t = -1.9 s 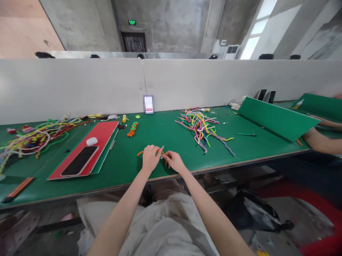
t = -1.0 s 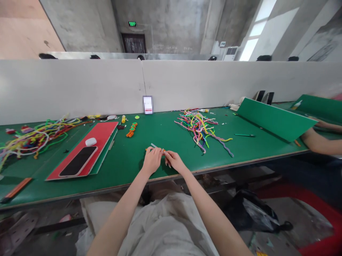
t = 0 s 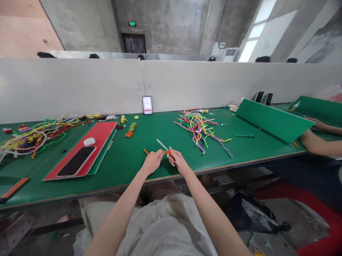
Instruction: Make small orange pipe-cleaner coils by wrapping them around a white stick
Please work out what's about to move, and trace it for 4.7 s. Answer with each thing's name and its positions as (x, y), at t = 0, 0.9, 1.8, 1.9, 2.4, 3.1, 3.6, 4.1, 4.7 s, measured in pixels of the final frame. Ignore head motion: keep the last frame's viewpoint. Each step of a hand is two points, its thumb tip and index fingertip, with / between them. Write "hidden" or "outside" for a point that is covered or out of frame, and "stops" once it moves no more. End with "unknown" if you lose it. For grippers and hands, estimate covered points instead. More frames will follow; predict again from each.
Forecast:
white stick: (163, 146) (159, 157) (162, 147) (162, 147) (159, 150) stops
right hand: (170, 148)/(169, 156) (168, 156)/(168, 164) (170, 150)/(167, 159) (169, 151)/(168, 160) (168, 150)/(165, 157) (160, 160)/(164, 160) (162, 158)/(162, 157) (164, 156)/(163, 157) (167, 153)/(166, 158)

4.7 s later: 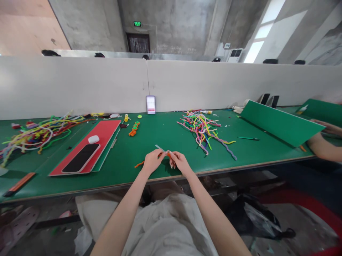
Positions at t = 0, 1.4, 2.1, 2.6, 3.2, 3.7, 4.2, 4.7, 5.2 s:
orange pipe cleaner: (168, 154) (170, 152) (172, 152) (173, 152) (165, 165) (163, 160) stops
white stick: (161, 149) (165, 147) (166, 147) (167, 147) (153, 165) (153, 165) hidden hidden hidden
left hand: (166, 153)/(164, 157) (166, 157)/(169, 153) (164, 160)/(170, 154) (165, 156)/(171, 151) (164, 163)/(164, 165) (161, 157)/(162, 162) (160, 159)/(162, 161) (160, 160)/(160, 162) (160, 159)/(161, 159)
right hand: (170, 153)/(170, 157) (173, 151)/(171, 154) (175, 150)/(170, 152) (177, 151)/(173, 152) (168, 162)/(165, 167) (165, 158)/(165, 162) (165, 158)/(164, 163) (164, 158)/(167, 164) (165, 156)/(169, 164)

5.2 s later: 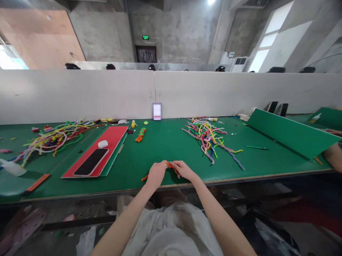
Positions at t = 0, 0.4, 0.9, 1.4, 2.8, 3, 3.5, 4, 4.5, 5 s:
orange pipe cleaner: (169, 165) (172, 163) (173, 152) (176, 154) (176, 161) (175, 160) (175, 160) stops
white stick: hidden hidden (168, 149) (170, 150) (168, 163) (168, 162) (168, 161) stops
left hand: (166, 166)/(166, 166) (170, 167)/(171, 163) (170, 150)/(174, 156) (177, 150)/(176, 157) (177, 165)/(173, 166) (177, 164)/(173, 165) (177, 163)/(174, 163) (173, 158)/(171, 159) (175, 161)/(175, 159) (175, 162)/(177, 161)
right hand: (171, 163)/(174, 171) (175, 160)/(174, 166) (178, 152)/(174, 153) (178, 156)/(173, 153) (177, 155)/(173, 154) (178, 155)/(173, 153) (178, 154)/(173, 156) (177, 155)/(176, 156) (178, 154)/(178, 157) (180, 154)/(179, 157)

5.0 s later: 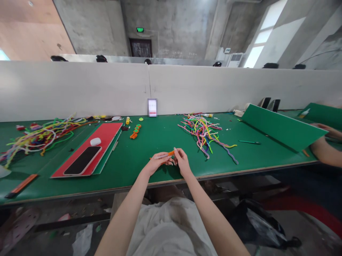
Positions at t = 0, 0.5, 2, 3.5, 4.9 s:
right hand: (175, 150)/(174, 153) (175, 151)/(176, 155) (176, 150)/(178, 157) (176, 150)/(175, 155) (177, 150)/(180, 158)

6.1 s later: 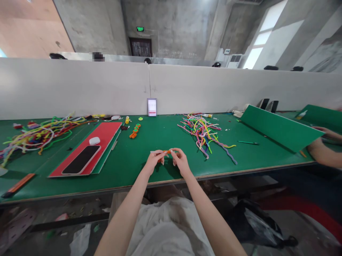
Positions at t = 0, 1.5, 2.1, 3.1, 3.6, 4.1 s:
white stick: (161, 154) (161, 150) (160, 151) (157, 150) (155, 150) hidden
left hand: (166, 152)/(167, 155) (168, 152)/(169, 157) (167, 152)/(168, 153) (164, 149)/(162, 154) (157, 147)/(155, 145) (164, 152)/(164, 155)
right hand: (172, 152)/(171, 152) (174, 151)/(174, 159) (174, 150)/(173, 160) (170, 152)/(168, 158) (171, 152)/(170, 152) (172, 152)/(171, 152)

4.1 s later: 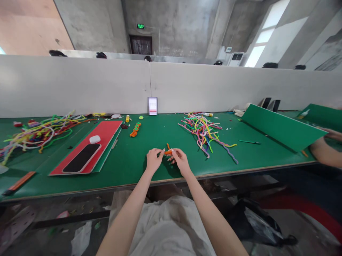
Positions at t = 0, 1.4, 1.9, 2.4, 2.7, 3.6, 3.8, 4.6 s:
left hand: (165, 151)/(165, 154) (167, 151)/(167, 158) (169, 153)/(168, 158) (169, 152)/(168, 158) (170, 154)/(168, 159) (173, 160)/(171, 161) (172, 159)/(171, 160) (170, 160)/(169, 164)
right hand: (173, 151)/(171, 151) (173, 151)/(172, 153) (173, 151)/(172, 153) (173, 152)/(172, 153) (173, 151)/(172, 154) (174, 149)/(176, 157) stops

